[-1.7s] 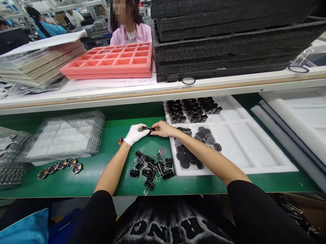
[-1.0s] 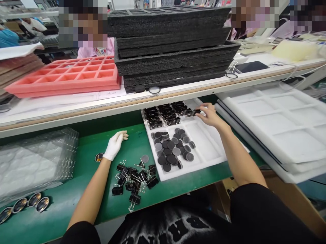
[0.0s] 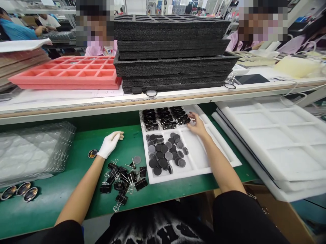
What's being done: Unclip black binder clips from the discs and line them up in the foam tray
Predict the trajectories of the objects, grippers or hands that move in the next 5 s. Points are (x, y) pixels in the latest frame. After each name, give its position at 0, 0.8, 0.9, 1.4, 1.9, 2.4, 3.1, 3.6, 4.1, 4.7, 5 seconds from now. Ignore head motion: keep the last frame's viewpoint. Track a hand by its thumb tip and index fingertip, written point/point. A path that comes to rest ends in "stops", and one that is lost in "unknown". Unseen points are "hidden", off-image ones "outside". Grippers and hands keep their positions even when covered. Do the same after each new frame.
round gold and black metal part: (93, 154) (93, 154) (94, 156) (119, 142) (119, 144) (117, 140) (118, 144) (118, 143) (118, 145) (121, 145) (118, 144)
grey disc: (137, 160) (137, 160) (137, 160) (127, 151) (118, 142) (118, 143) (119, 143) (119, 142) (119, 144) (122, 144) (118, 143)
black binder clip: hidden hidden hidden hidden hidden hidden (131, 161) (128, 144) (128, 144) (128, 144) (118, 142)
left hand: (119, 134)/(123, 133) (98, 161)/(81, 150) (100, 159)/(92, 150) (123, 146)/(119, 141) (122, 146)/(120, 139) (121, 146)/(125, 142) (123, 146)/(119, 140) (118, 141)/(115, 137) (121, 148)/(120, 141) (124, 148)/(123, 141) (121, 144)/(115, 142)
right hand: (188, 124)/(189, 113) (185, 126)/(184, 125) (176, 136)/(174, 135) (141, 165)/(136, 159) (122, 146)/(121, 144) (136, 132)/(127, 137) (134, 156)/(136, 159) (126, 137)/(128, 138) (123, 126)/(126, 125) (126, 125)/(128, 125) (114, 135)/(114, 135)

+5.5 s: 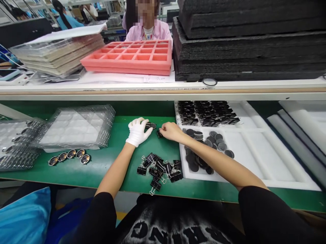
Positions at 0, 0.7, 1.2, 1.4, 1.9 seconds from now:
round gold and black metal part: (153, 126) (155, 130) (159, 131) (158, 130) (155, 131)
grey disc: (153, 125) (155, 130) (159, 131) (159, 129) (155, 130)
black binder clip: (148, 125) (150, 130) (154, 131) (154, 130) (151, 131)
left hand: (152, 129)/(148, 121) (153, 134)/(152, 127) (157, 135)/(156, 128) (157, 134)/(156, 127) unknown
right hand: (160, 129)/(162, 134) (157, 114)/(159, 112) (160, 114)/(161, 112) (160, 112)/(159, 112) (156, 134)/(155, 129)

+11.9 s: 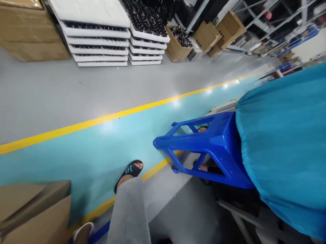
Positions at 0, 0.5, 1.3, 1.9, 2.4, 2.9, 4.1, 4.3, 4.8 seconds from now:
small dark round part: hidden (100, 193) outside hidden hidden hidden hidden hidden hidden

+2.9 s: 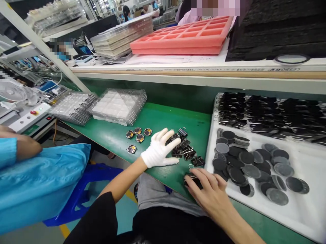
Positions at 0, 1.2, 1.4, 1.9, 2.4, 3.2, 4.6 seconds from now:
black binder clip: (193, 182) (182, 168) stops
round gold and black metal part: (148, 131) (148, 131) (170, 120) (174, 121) (179, 123) stops
black binder clip: hidden hidden hidden hidden hidden (185, 132) (190, 123)
left hand: (176, 161)/(178, 141) (166, 125)/(173, 114) (171, 125)/(172, 118) (185, 122)/(181, 117) (179, 125)/(181, 119) (178, 127)/(179, 119) (180, 126)/(175, 119)
right hand: (192, 184)/(186, 180) (183, 179)/(178, 170) (186, 187)/(181, 181) (247, 165)/(237, 159) (235, 157)/(229, 158) (182, 121)/(186, 119) (193, 109)/(189, 106)

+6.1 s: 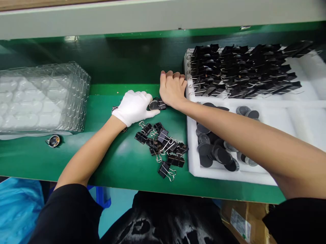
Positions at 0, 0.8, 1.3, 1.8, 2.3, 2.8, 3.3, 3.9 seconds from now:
round gold and black metal part: (154, 105) (149, 101) (152, 99) (150, 107) (154, 106) (156, 107) (159, 99) (223, 95)
grey disc: (154, 104) (149, 100) (152, 98) (150, 106) (154, 106) (156, 107) (159, 97) (224, 93)
black binder clip: (161, 104) (151, 101) (144, 99) (143, 105) (147, 106) (149, 106) (152, 100) (206, 96)
black binder clip: hidden (145, 125) (162, 105) (163, 107) (164, 105) (164, 105) (166, 96) (240, 91)
left hand: (157, 111)/(146, 103) (140, 101)/(151, 94) (144, 104)/(146, 87) (145, 111)/(141, 106) (149, 112)/(143, 106) (151, 113)/(145, 106) (149, 102)/(144, 107) (162, 102)/(161, 99)
right hand: (162, 74)/(164, 76) (142, 126)/(143, 125) (163, 102)/(168, 109) (151, 80)/(157, 80) (161, 76)/(163, 79) (163, 75)/(165, 78) (159, 61)/(153, 82) (236, 98)/(222, 90)

